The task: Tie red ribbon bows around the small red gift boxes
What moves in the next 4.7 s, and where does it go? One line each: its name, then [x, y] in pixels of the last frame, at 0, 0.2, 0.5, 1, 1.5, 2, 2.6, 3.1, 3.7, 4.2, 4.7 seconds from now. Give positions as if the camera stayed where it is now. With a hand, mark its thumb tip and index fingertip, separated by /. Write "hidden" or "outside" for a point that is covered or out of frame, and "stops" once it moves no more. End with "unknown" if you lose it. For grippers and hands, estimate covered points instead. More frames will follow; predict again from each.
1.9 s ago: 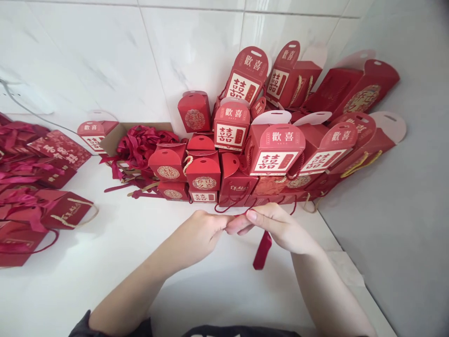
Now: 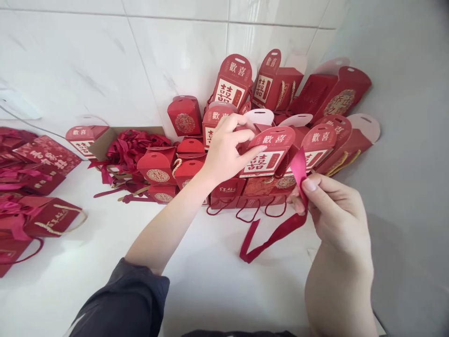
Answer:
red satin ribbon: [289, 226] [296, 230] [298, 240] [259, 258] [256, 257] [253, 258] [248, 254] [244, 251] stops
red double-happiness gift box: [264, 152] [251, 172] [204, 222] [200, 221] [201, 222] [202, 222] [202, 223] [202, 224] [204, 233] stops
left hand: [267, 145]/[253, 148] [254, 165]/[236, 185] [222, 236]/[221, 247] [214, 229]/[209, 238] [220, 239]/[211, 239] [220, 243]/[210, 242] [213, 236]/[208, 242] [203, 234]/[203, 242] [199, 255]/[203, 256] [200, 228]/[213, 221] [206, 229]/[214, 229]
right hand: [304, 182]/[300, 199] [322, 183]/[314, 200] [298, 193]/[298, 213] [241, 227]/[252, 241] [230, 226]/[237, 241] [233, 226]/[241, 242] [226, 223]/[231, 239] [226, 219]/[231, 232] [224, 228]/[223, 238] [229, 231]/[233, 242] [226, 233]/[229, 243]

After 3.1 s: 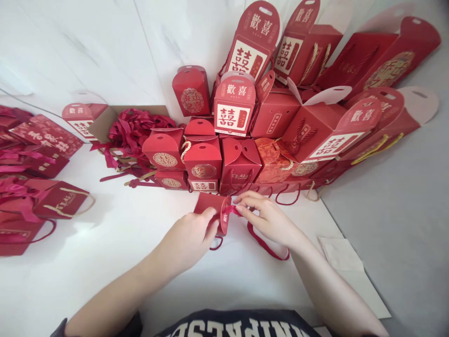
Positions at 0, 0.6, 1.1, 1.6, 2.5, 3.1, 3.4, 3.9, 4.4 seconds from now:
red satin ribbon: [258, 240] [253, 239] [254, 239] [255, 240] [241, 233] [243, 242] [242, 240] [236, 236] [233, 231]
red double-happiness gift box: [213, 211] [213, 219] [217, 222] [217, 222] [209, 222] stops
left hand: [215, 221]/[213, 228] [209, 241]/[213, 242] [212, 216]/[225, 208] [218, 216]/[226, 216] [201, 207]/[203, 197] [187, 210]/[200, 201] [187, 208]/[199, 205] [190, 208]/[196, 213] [189, 212]/[203, 202]
right hand: [239, 206]/[244, 219] [237, 216]/[236, 226] [242, 218]/[246, 229] [239, 220]/[242, 231] [213, 202]/[218, 196] [213, 212]/[211, 208] [215, 212]/[207, 215] [214, 205]/[203, 206] [210, 207]/[204, 214]

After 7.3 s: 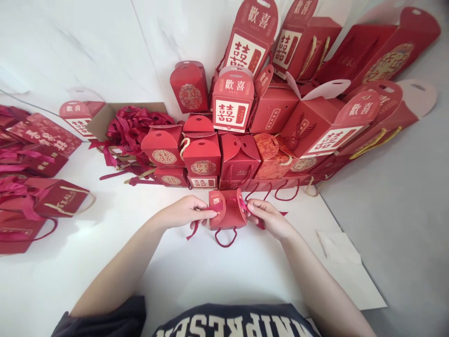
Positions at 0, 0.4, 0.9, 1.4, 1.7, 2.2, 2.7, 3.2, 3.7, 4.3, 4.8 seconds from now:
red satin ribbon: [239, 203] [227, 204] [242, 200] [239, 160] [232, 169] [231, 170] [230, 168] [236, 180] [240, 182] [244, 181] [246, 173]
left hand: [218, 213]/[205, 224] [192, 202]/[178, 212] [193, 186]/[201, 182] [249, 148]/[240, 134] [242, 164]/[232, 157] [237, 161]/[237, 161] [235, 161]/[235, 161] [246, 178]/[247, 174] [247, 176]/[232, 200] [257, 175]/[236, 200] [250, 177]/[239, 195]
right hand: [248, 205]/[251, 217] [265, 199]/[272, 208] [294, 164]/[300, 163] [252, 157]/[249, 158] [240, 169]/[236, 170] [237, 171]/[235, 180] [245, 165]/[243, 160] [249, 167]/[242, 183] [249, 168]/[244, 193] [253, 175]/[240, 176] [251, 155]/[243, 175]

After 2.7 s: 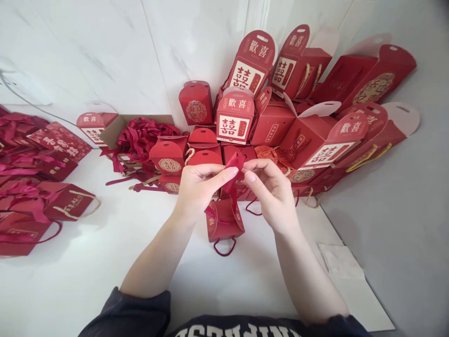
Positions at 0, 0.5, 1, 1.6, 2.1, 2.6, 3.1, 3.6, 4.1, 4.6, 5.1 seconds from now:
red satin ribbon: [233, 178] [238, 188] [242, 191] [246, 190] [247, 182] [248, 185] [249, 187] [255, 195] [255, 194] [243, 215] [250, 218]
red double-happiness gift box: [224, 220] [224, 220] [224, 220] [224, 220] [224, 220] [226, 225] [229, 225] [234, 233] stops
left hand: [238, 171]/[238, 172] [247, 187]/[248, 184] [248, 185]/[234, 208] [257, 185]/[237, 207] [251, 187]/[241, 203] [221, 215]/[233, 204] [227, 226]/[234, 211] [237, 230]/[240, 228] [238, 229]/[240, 229] [238, 229]/[237, 230] [238, 229]/[242, 228]
right hand: [247, 175]/[245, 171] [250, 177]/[244, 192] [250, 178]/[245, 201] [254, 185]/[242, 185] [252, 167]/[245, 184] [270, 142]/[256, 166] [265, 138]/[253, 159] [267, 153]/[256, 173] [292, 210]/[291, 204] [242, 225]/[236, 214] [265, 214]/[260, 212]

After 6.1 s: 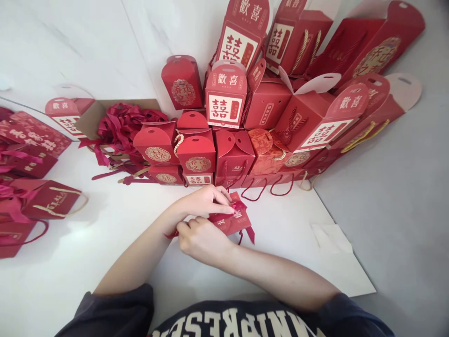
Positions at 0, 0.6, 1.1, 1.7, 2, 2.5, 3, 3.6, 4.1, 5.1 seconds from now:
red satin ribbon: [228, 215] [234, 212] [227, 214] [231, 220] [238, 219] [235, 218] [236, 217] [237, 218] [237, 214] [237, 208]
left hand: [235, 214]/[226, 219] [236, 217]/[233, 219] [229, 213]/[228, 216] [227, 216]/[230, 219] [227, 207]/[228, 209] [224, 205]/[226, 206] [227, 207]/[227, 208] [227, 209]/[227, 209] [226, 208]/[227, 209] [225, 205]/[225, 208]
right hand: [186, 236]/[188, 241] [239, 197]/[238, 204] [238, 217]/[245, 218] [236, 230]/[235, 228] [238, 206]/[229, 205] [235, 205]/[231, 205] [237, 203]/[230, 203] [243, 204]/[243, 204] [241, 202]/[238, 189] [243, 200]/[240, 194]

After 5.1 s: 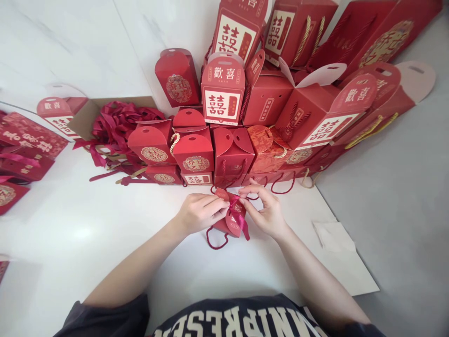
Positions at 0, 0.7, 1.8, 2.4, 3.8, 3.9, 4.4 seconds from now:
red satin ribbon: [236, 209] [236, 207] [241, 208] [233, 208] [226, 209] stops
left hand: [224, 206]/[224, 208] [224, 205]/[225, 207] [225, 208]/[227, 209] [225, 208]/[217, 206] [209, 214]/[204, 221] [207, 217]/[203, 221] [203, 214]/[202, 218]
right hand: [243, 201]/[239, 194] [237, 206]/[236, 191] [256, 205]/[249, 214] [240, 206]/[251, 215] [245, 207]/[247, 218] [245, 208]/[250, 217] [247, 213]/[247, 219]

